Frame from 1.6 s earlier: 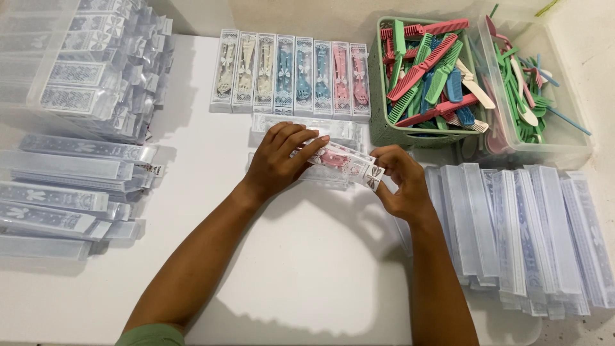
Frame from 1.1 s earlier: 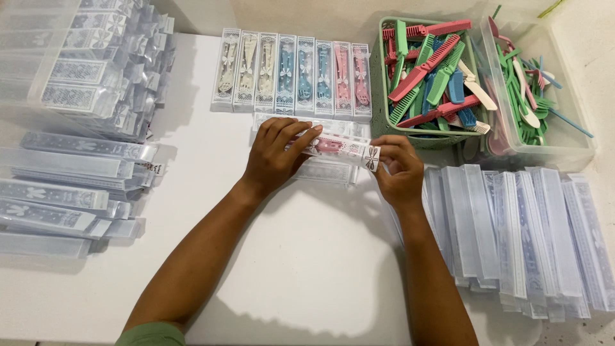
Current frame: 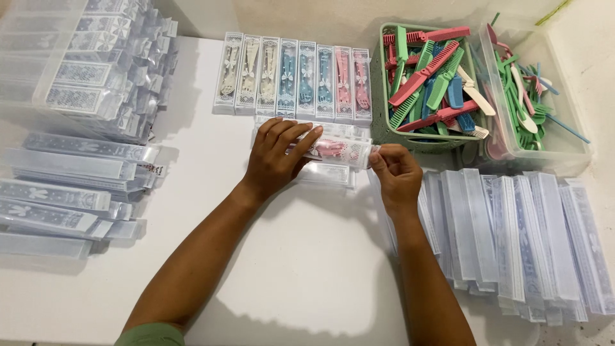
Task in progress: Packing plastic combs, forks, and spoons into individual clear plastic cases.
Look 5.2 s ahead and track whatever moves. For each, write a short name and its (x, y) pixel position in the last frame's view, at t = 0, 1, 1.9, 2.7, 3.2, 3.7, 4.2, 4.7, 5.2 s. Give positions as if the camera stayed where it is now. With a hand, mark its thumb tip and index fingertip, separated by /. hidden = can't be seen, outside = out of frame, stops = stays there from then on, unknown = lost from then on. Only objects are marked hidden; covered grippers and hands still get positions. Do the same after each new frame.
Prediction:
clear case with pink cutlery: (322, 148) (349, 98) (349, 101) (254, 32) (206, 63) stops
clear case for green cutlery: (327, 129) (327, 129) (327, 129) (327, 129) (327, 129) (327, 129) (299, 134) (309, 137) (317, 140)
left hand: (318, 153)/(319, 128) (328, 162)/(333, 148) (329, 167)/(336, 153) (249, 98)/(253, 78) (194, 106)/(201, 90) (200, 112)/(205, 96) (270, 127)/(274, 111) (293, 145)/(301, 118) (311, 152)/(316, 136)
right hand: (375, 157)/(377, 152) (340, 164)/(342, 151) (342, 164)/(344, 159) (326, 178)/(327, 168) (318, 190)/(331, 143) (321, 189)/(334, 143) (321, 189)/(329, 155) (342, 161)/(359, 132) (366, 150)/(373, 147)

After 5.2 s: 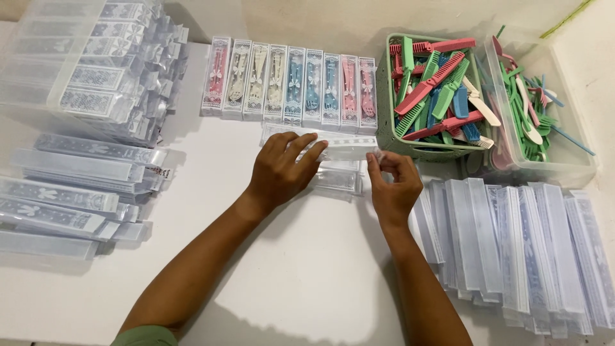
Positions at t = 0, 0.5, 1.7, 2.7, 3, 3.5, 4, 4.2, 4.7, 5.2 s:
green plastic fork: hidden hidden hidden (514, 74) (557, 59) (515, 62) (598, 60) (571, 79) (472, 117) (424, 155)
left hand: (317, 158)/(322, 143) (324, 162)/(328, 138) (317, 157)/(318, 130) stops
right hand: (371, 157)/(378, 154) (374, 158)/(378, 146) (511, 98)/(522, 93) (500, 101)/(527, 85) (532, 88)/(549, 85) (541, 83)/(541, 83) (600, 81)/outside (597, 69)/(593, 71) (515, 120)/(529, 112) (456, 156)/(460, 153)

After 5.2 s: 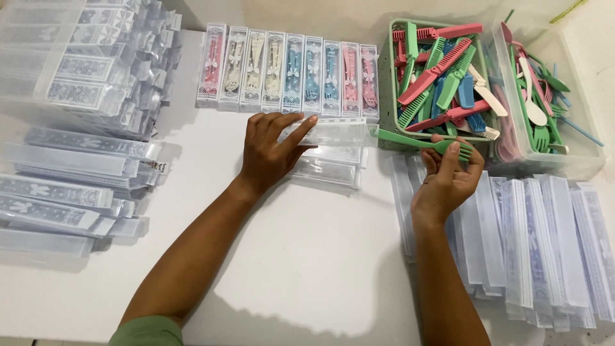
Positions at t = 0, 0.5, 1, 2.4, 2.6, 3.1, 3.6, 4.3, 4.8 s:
green plastic fork: (425, 144) (346, 147) (338, 146) (326, 138) (326, 139) (326, 136) (325, 135) (324, 141) (326, 142)
green plastic spoon: hidden hidden hidden hidden hidden (549, 78) (559, 53) (424, 136) (397, 147)
left hand: (314, 144)/(314, 118) (319, 148)/(324, 126) (320, 148)/(327, 128) (314, 147)/(315, 119) (316, 147)/(314, 120) (314, 146)/(314, 118) (314, 146)/(312, 118) (314, 151)/(314, 124) (316, 151)/(317, 126)
right hand: (458, 145)/(462, 142) (392, 152)/(385, 140) (387, 155)/(401, 140) (389, 158)/(405, 129) (458, 123)/(470, 108) (538, 94)/(575, 68) (586, 71)/(589, 63) (463, 143)/(471, 128) (438, 146)/(439, 134)

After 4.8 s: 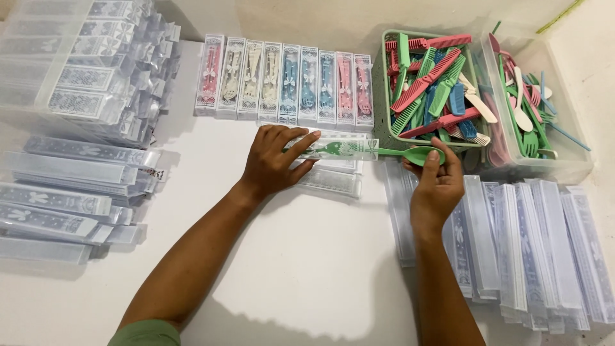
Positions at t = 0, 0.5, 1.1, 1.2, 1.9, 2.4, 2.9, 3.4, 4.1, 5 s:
green plastic spoon: (394, 153) (334, 159) (331, 158) (332, 158) (328, 150) (327, 149) (326, 147) (325, 148) (324, 147) (327, 152)
green plastic chopstick: hidden hidden hidden hidden hidden (506, 73) (502, 100) (439, 109) (431, 146) (360, 156)
left hand: (315, 157)/(316, 133) (319, 165)/(326, 144) (319, 168)/(328, 144) (319, 168)/(327, 143) (316, 160)/(321, 134) (316, 159)/(320, 132) (315, 159)/(317, 131) (314, 158)/(316, 130) (314, 158)/(316, 130) (316, 159)/(322, 135)
right hand: (434, 152)/(434, 140) (382, 163)/(363, 156) (387, 159)/(368, 155) (393, 151)/(377, 139) (506, 107)/(512, 105) (528, 93)/(525, 81) (502, 106)/(530, 90) (467, 120)/(476, 126) (482, 142)/(466, 142) (403, 156)/(406, 152)

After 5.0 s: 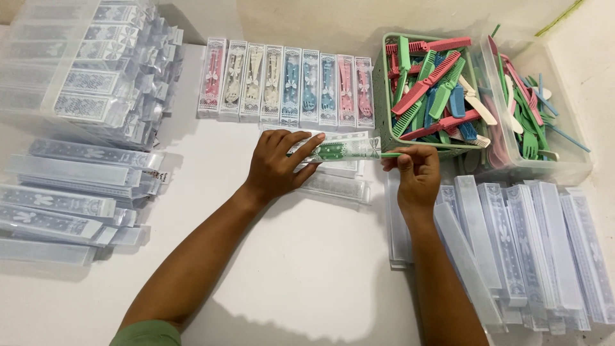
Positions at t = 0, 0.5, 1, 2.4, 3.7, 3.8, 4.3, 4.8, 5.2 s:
green plastic chopstick: (360, 156) (333, 160) (330, 163) hidden hidden hidden hidden hidden hidden
green plastic chopstick: hidden hidden hidden (525, 88) (432, 134) (430, 136) (392, 150) (355, 157) (344, 154)
left hand: (316, 160)/(322, 136) (314, 159)/(322, 138) (320, 164)/(326, 141) (313, 158)/(317, 131) (311, 156)/(309, 129) (314, 157)/(310, 129) (313, 162)/(318, 136) stops
right hand: (403, 156)/(406, 151) (384, 163)/(382, 159) (403, 158)/(364, 164) (546, 118)/(546, 109) (462, 129)/(487, 124) (457, 132)/(483, 124) (427, 134)/(439, 118) (388, 152)/(380, 150) (388, 149)/(388, 144)

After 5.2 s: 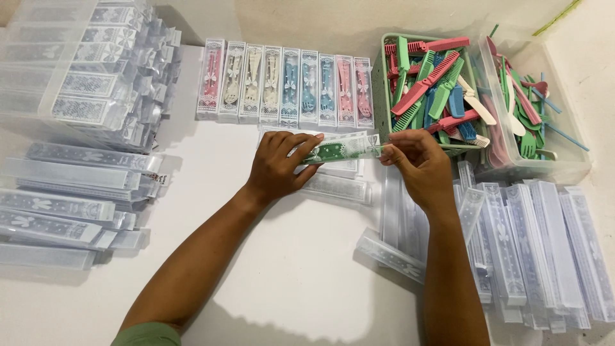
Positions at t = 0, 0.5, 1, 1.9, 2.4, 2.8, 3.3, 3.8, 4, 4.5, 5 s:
clear case for green cutlery: (326, 149) (327, 152) (327, 149) (321, 150) (312, 131) (343, 102) (349, 108) (351, 109) (344, 104) (358, 97) (364, 86)
green plastic spoon: (328, 152) (328, 154) (328, 152) (325, 152) (320, 141) (340, 118) (346, 121) (348, 122) (343, 118) (357, 107) (365, 93)
left hand: (317, 162)/(320, 135) (317, 161)/(324, 138) (320, 160)/(323, 135) (323, 163)/(323, 134) (314, 146)/(321, 125) (337, 173)/(339, 149) (328, 165)/(332, 153) (334, 171)/(338, 157) (333, 169)/(336, 155) (326, 167)/(331, 153) (315, 162)/(322, 157)
right hand: (388, 149)/(388, 144) (389, 148)/(370, 144) (376, 154)/(375, 151) (374, 151)/(374, 138) (361, 163)/(359, 151) (347, 170)/(350, 161) (343, 173)/(342, 155) (345, 171)/(346, 159) (342, 171)/(343, 155) (356, 151)/(353, 137) (361, 121)/(361, 111)

